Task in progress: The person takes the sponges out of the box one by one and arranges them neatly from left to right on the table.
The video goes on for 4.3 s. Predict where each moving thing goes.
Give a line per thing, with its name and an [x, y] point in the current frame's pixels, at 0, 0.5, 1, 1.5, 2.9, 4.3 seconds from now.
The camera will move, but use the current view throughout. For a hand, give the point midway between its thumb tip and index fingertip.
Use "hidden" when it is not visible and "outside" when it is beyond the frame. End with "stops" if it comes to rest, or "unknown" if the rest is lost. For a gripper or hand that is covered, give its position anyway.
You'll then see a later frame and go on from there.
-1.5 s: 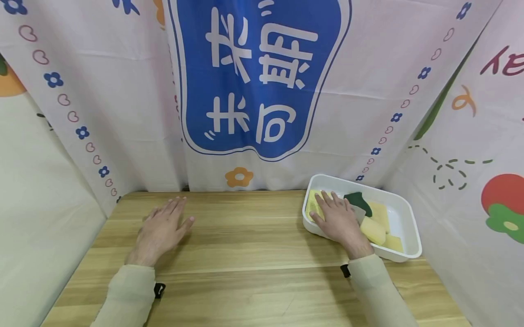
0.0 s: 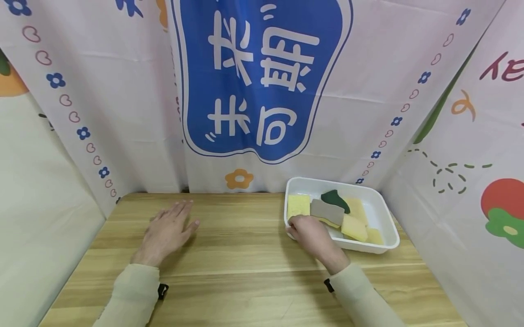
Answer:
white plastic box: [341, 214] [319, 211] [318, 211] [318, 211] [304, 211] [272, 211]
right hand: [281, 231] [264, 235] [295, 203] [331, 193] [342, 202] [312, 199]

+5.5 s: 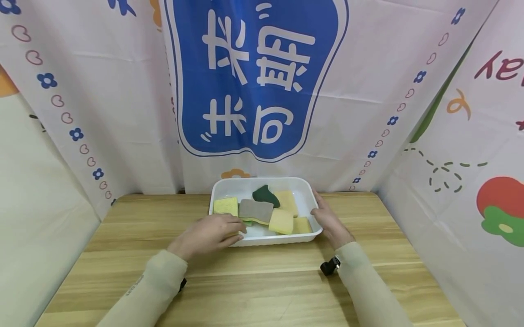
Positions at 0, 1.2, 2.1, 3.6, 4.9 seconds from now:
pale yellow sponge: [282, 222] [284, 223] [284, 218] [229, 201] [182, 217]
left hand: [238, 235] [273, 228] [271, 220] [212, 202] [169, 219]
right hand: [304, 201] [305, 199] [305, 198] [312, 198] [315, 197]

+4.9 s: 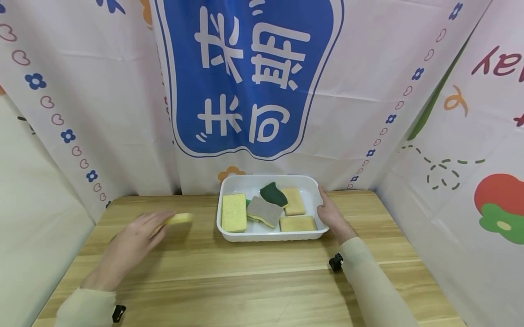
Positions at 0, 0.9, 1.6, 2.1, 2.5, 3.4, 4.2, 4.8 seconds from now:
pale yellow sponge: [178, 219] [162, 232] [162, 240] [154, 246] [154, 247] [149, 244] stops
left hand: [165, 221] [149, 238] [148, 252] [143, 258] [144, 260] [187, 241] [220, 225] [234, 214]

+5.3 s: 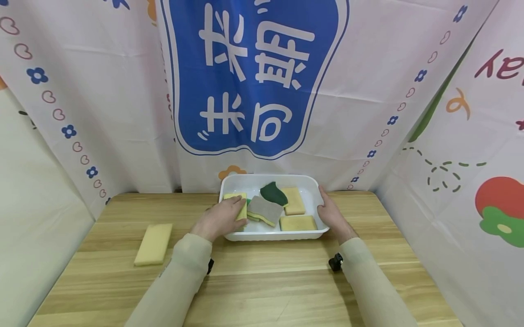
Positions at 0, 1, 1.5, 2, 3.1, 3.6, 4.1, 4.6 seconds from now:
speckled lemon-yellow sponge: [237, 205] [238, 203] [244, 200] [245, 195] [216, 193] [203, 198] [197, 207] [193, 218]
left hand: [239, 210] [240, 211] [238, 204] [235, 196] [208, 194] [196, 198] [190, 210] [189, 217]

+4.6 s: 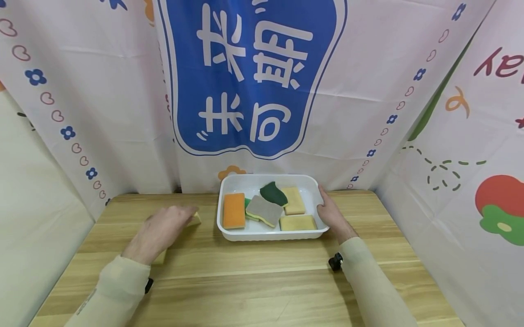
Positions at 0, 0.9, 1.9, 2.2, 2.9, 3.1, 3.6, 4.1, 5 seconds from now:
speckled lemon-yellow sponge: [192, 219] [188, 230] [183, 235] [181, 236] [179, 239] [179, 239] [168, 236] stops
left hand: [188, 218] [191, 244] [188, 252] [185, 253] [181, 257] [182, 257] [197, 240] [217, 228] [236, 218]

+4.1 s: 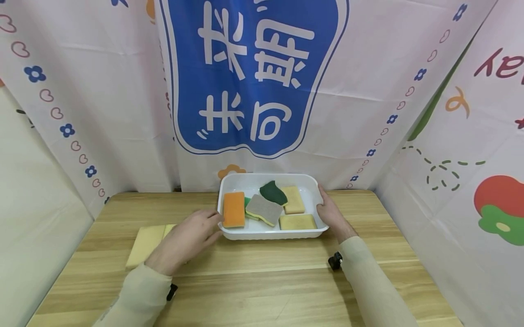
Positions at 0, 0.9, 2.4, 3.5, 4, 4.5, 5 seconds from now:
orange sponge: [234, 210] [235, 204] [237, 205] [238, 194] [237, 192] [224, 192] [214, 197]
left hand: [217, 227] [236, 217] [234, 215] [233, 200] [227, 194] [215, 193] [204, 199]

